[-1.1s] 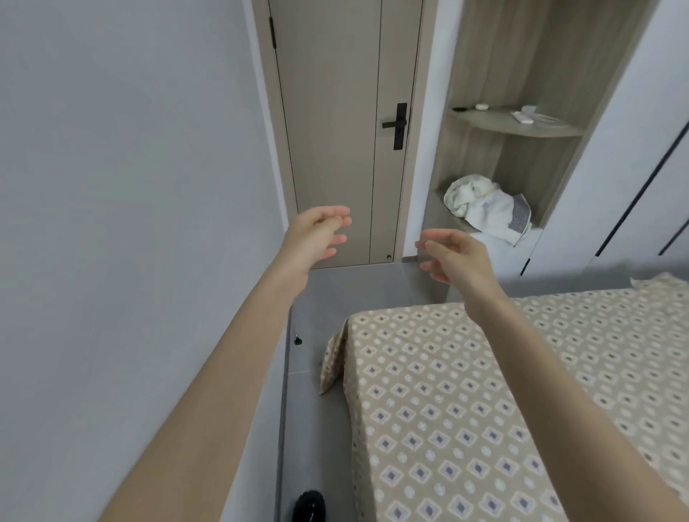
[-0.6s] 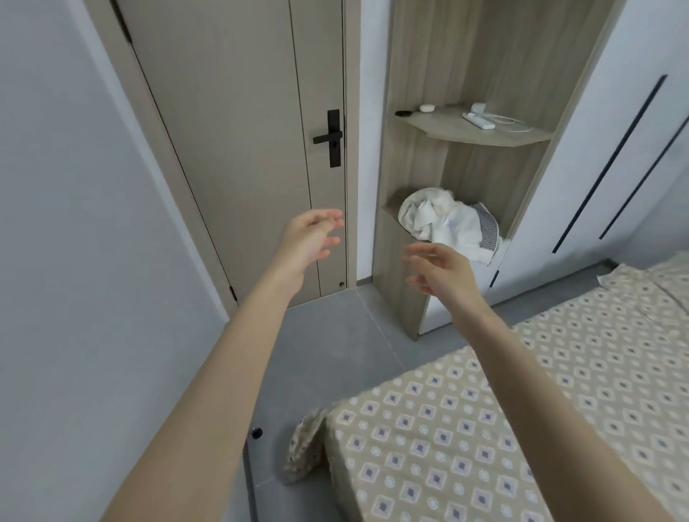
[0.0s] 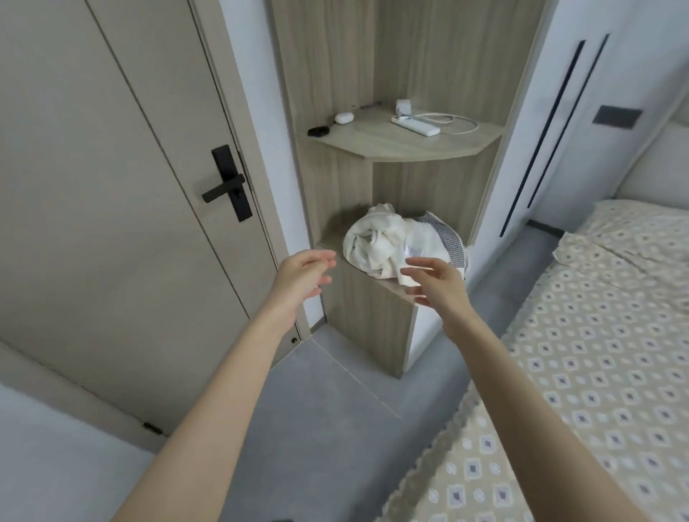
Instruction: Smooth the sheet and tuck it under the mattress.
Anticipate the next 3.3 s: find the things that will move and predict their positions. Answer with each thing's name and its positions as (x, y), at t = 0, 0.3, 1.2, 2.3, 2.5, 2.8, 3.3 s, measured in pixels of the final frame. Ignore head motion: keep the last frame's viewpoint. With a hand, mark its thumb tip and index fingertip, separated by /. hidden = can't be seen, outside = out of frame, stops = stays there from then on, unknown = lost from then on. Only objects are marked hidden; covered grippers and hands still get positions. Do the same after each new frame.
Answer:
beige diamond-patterned bed sheet: (587, 371) (587, 371) (587, 371) (587, 371) (665, 278) (658, 271) (644, 277)
left hand: (322, 260)/(336, 252) (381, 215)/(393, 213) (555, 199)/(565, 201) (580, 226)/(565, 231) (588, 226)/(572, 238) (577, 223)/(577, 229) (559, 229)/(552, 234)
right hand: (406, 270)/(404, 263) (444, 245)/(443, 238) (610, 234)/(610, 233) (599, 259)/(599, 264) (595, 260)/(594, 262) (591, 259)/(588, 260) (566, 261)/(568, 262)

